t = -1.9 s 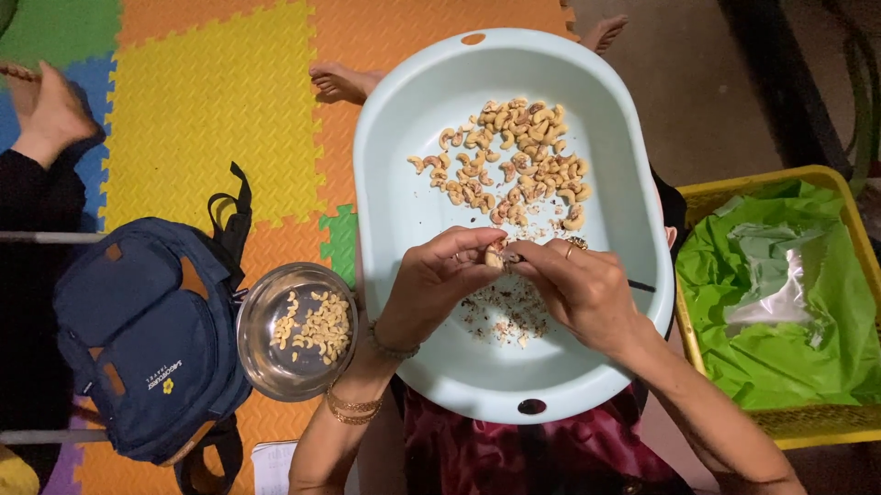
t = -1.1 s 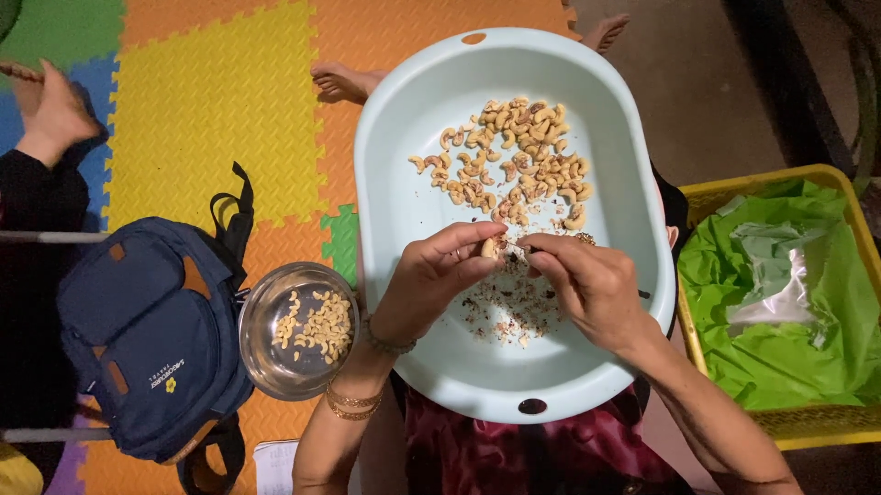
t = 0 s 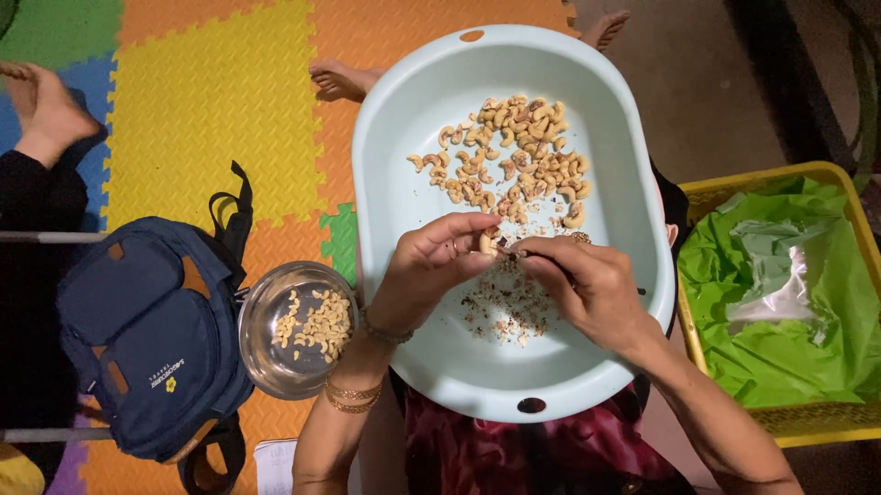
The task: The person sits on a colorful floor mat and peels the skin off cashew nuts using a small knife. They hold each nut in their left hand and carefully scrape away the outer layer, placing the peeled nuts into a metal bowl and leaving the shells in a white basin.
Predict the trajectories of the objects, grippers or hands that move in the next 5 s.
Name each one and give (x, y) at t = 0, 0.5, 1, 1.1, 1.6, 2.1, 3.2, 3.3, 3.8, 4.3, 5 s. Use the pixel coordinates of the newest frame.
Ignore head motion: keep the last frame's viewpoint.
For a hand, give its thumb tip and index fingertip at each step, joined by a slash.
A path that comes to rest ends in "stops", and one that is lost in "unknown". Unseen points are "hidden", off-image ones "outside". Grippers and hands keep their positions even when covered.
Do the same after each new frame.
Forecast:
left hand: (484, 264)/(489, 224) (494, 260)/(492, 226) (494, 262)/(488, 235) (496, 265)/(490, 239) (499, 272)/(498, 244) (500, 272)/(497, 242) (485, 263)/(460, 227) (485, 263)/(460, 226) (485, 268)/(460, 227) (485, 265)/(458, 228) (482, 264)/(456, 235)

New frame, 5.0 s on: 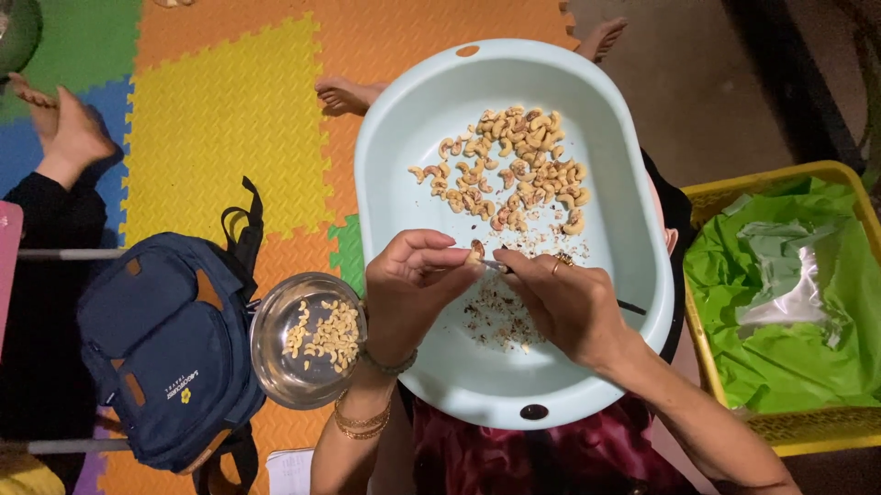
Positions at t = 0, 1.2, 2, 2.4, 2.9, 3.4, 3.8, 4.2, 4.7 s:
cashew nut: (475, 253) (488, 264) (496, 263) (498, 268) (490, 249) (488, 252) (485, 254) (477, 258) (488, 268)
left hand: (480, 273)/(454, 245) (492, 279)/(483, 251) (496, 282)/(488, 265) (496, 285)/(492, 267) (491, 266)/(480, 247) (489, 268)/(473, 250) (489, 272)/(471, 256) (479, 274)/(462, 264) (487, 287)/(472, 272)

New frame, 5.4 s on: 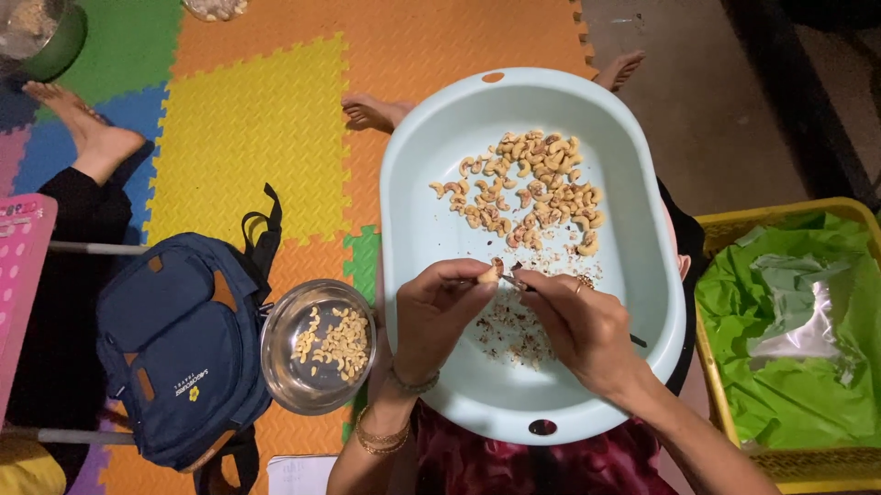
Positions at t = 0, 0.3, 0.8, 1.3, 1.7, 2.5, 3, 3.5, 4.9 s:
cashew nut: (490, 272) (491, 274) (508, 288) (494, 273) (493, 273) (499, 279) (493, 275) (490, 281) (500, 276)
left hand: (494, 291)/(485, 274) (495, 292)/(482, 277) (509, 315)/(497, 297) (492, 294)/(484, 277) (490, 294)/(484, 276) (502, 303)/(494, 282) (495, 295)/(485, 279) (493, 304)/(483, 285) (499, 296)/(492, 284)

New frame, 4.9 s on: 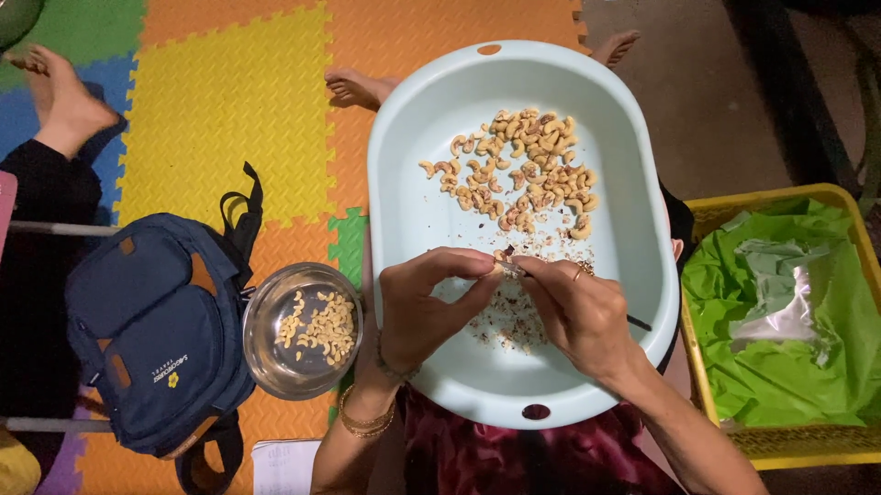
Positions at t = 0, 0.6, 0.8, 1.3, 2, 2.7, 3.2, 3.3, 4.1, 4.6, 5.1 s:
left hand: (495, 281)/(490, 269) (495, 275)/(484, 256) (496, 274)/(485, 257) (498, 272)/(487, 257) (499, 282)/(489, 271) (486, 264)/(485, 254) (498, 277)/(494, 268) (498, 274)/(495, 263) (499, 276)/(490, 260) (494, 285)/(486, 269) (503, 282)/(495, 265)
right hand: (531, 276)/(518, 267) (537, 277)/(522, 259) (536, 276)/(520, 263) (532, 275)/(516, 266) (532, 262)/(519, 250) (529, 272)/(516, 261) (533, 264)/(520, 250) (541, 260)/(526, 249) (532, 278)/(519, 267) (522, 279)/(511, 270) (538, 275)/(520, 260)

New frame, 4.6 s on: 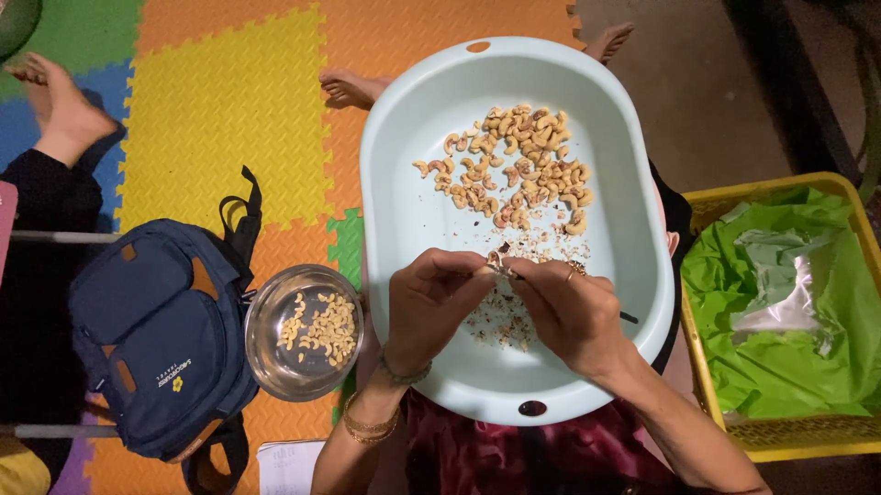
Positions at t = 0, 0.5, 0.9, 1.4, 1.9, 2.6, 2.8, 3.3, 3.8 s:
cashew nut: (491, 263) (497, 265) (486, 260) (485, 263) (509, 274) (485, 265) (487, 267) (488, 263) (494, 265)
left hand: (491, 284)/(482, 269) (499, 281)/(492, 264) (497, 274)/(486, 250) (498, 276)/(483, 254) (511, 301)/(496, 276) (495, 279)/(477, 261) (496, 281)/(481, 265) (496, 280)/(490, 258) (495, 282)/(493, 252)
right hand: (518, 277)/(507, 269) (534, 273)/(516, 259) (532, 275)/(518, 263) (529, 274)/(516, 264) (534, 263)/(519, 251) (530, 274)/(513, 259) stops

